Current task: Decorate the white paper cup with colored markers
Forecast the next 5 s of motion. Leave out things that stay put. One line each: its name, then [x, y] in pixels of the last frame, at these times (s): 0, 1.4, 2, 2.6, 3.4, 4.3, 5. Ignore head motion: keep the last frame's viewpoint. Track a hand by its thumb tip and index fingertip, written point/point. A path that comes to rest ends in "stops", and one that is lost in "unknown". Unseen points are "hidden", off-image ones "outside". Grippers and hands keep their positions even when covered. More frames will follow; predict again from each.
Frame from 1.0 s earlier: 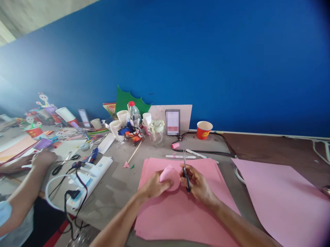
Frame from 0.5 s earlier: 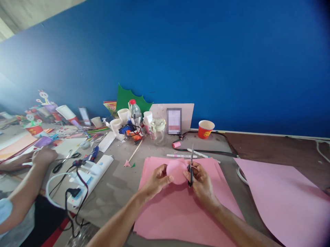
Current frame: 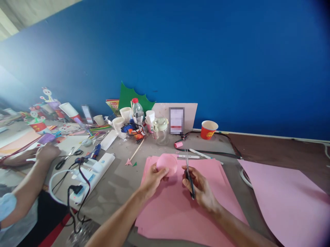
black-handled scissors: [188, 174] [183, 179] stops
left hand: [170, 168]/[168, 172] [171, 169]/[165, 175] [171, 168]/[166, 175] [170, 168]/[166, 173] [167, 165]/[160, 173] [166, 162]/[159, 171] [164, 162]/[158, 168]
right hand: [182, 178]/[181, 169] [178, 183]/[176, 177] [178, 182]/[176, 177] [178, 182]/[175, 178] [177, 182]/[175, 182] [176, 185]/[175, 183] [176, 185]/[176, 186]

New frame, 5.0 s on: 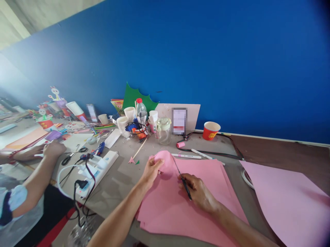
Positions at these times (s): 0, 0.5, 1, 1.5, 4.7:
pink paper circle: [164, 161] [163, 161] [166, 163] [166, 164] [168, 169]
left hand: [166, 160]/[160, 167] [165, 159]/[159, 166] [167, 162]/[162, 168] [168, 162]/[161, 169] [167, 169]/[162, 173]

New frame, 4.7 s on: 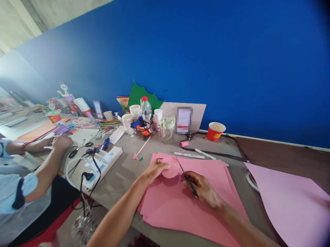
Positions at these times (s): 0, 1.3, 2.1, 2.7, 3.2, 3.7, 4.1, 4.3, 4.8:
pink paper circle: [171, 167] [171, 159] [173, 160] [175, 157] [178, 162] [176, 167] [175, 164] [173, 161] [173, 160]
black-handled scissors: [186, 176] [190, 174] [197, 169] [194, 175] [193, 171] [191, 174] [195, 169] [198, 169] [190, 173]
left hand: [170, 166]/[165, 170] [167, 155]/[170, 163] [176, 163]/[175, 165] [171, 159]/[179, 170] [178, 165]/[178, 173] [172, 159]/[174, 163] [175, 163]/[171, 162] [173, 160]/[169, 160] [172, 159]/[169, 161]
right hand: [181, 181]/[181, 181] [187, 176]/[184, 174] [194, 178]/[187, 165] [189, 183]/[182, 164] [189, 178]/[183, 169] [188, 185]/[180, 174] [193, 176]/[185, 164] [190, 172]/[190, 163] [184, 176]/[184, 168]

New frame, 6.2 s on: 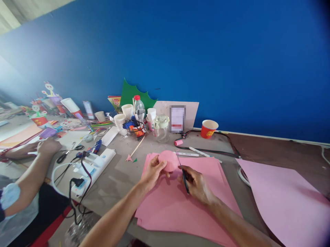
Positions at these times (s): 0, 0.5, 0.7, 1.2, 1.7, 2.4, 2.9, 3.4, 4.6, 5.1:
pink paper circle: [169, 161] [168, 162] [168, 161] [167, 160] [168, 161] [166, 159] [168, 160] [161, 154] [161, 153] [162, 156]
black-handled scissors: [184, 173] [184, 173] [183, 173] [183, 172] [183, 172] [186, 170] [187, 165] [192, 152] [195, 151] [195, 151]
large pink paper sheet: [286, 202] [286, 202] [286, 202] [286, 202] [286, 202] [286, 202] [286, 202] [286, 202] [286, 202] [300, 219]
left hand: [168, 161]/[166, 162] [168, 161]/[167, 161] [168, 161]/[166, 162] [165, 159]/[160, 164] [165, 160]/[162, 164] [164, 158]/[159, 163] [166, 159]/[158, 164] [160, 155]/[156, 159] [159, 153]/[156, 159] [161, 156]/[158, 161]
right hand: [178, 177]/[177, 169] [179, 176]/[177, 168] [179, 177]/[176, 170] [178, 177]/[176, 169] [179, 176]/[176, 170] [180, 174]/[180, 169] [182, 172]/[179, 162] [194, 160]/[193, 156] [179, 169]/[175, 159] [244, 182]/[250, 174]

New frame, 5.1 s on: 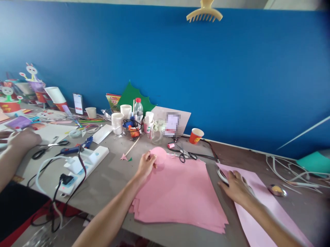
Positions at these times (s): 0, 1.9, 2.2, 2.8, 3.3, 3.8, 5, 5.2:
pink paper circle: [158, 156] [169, 167] [171, 167] stops
large pink paper sheet: [256, 205] [187, 187] stops
white paper cup: [117, 121] [117, 121] [117, 121] [117, 121] [117, 121] [117, 122] [152, 126] [164, 156]
left hand: [158, 155]/[154, 160] [165, 170]/[166, 158] [166, 171]/[166, 158] [153, 151]/[153, 155] [126, 112]/[129, 107] [117, 123]/[117, 121] [141, 113]/[142, 120] [164, 147]/[162, 148]
right hand: [221, 181]/[225, 174] [176, 163]/[175, 160] [177, 164]/[178, 159] unknown

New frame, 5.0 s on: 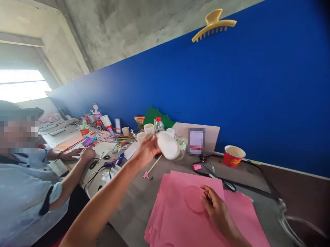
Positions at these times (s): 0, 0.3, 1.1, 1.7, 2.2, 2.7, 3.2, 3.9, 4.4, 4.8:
white paper cup: [168, 145] [185, 181] [189, 200] [187, 186] [190, 186] [190, 190] [191, 193] [190, 194] [183, 181] [187, 187]
left hand: [157, 134]/[159, 139] [183, 170]/[182, 169] [194, 216]/[188, 183] [191, 195]/[186, 176] [196, 195]/[190, 178] [196, 200]/[190, 179] [194, 205]/[191, 183] [194, 206]/[191, 185] [182, 185]/[185, 178] [185, 187]/[191, 182]
right hand: [200, 196]/[199, 188] [206, 190]/[204, 181] [204, 192]/[201, 185] [203, 194]/[200, 183] [203, 200]/[198, 182] [206, 201]/[198, 185] [206, 196]/[200, 186] [205, 195]/[199, 189] stops

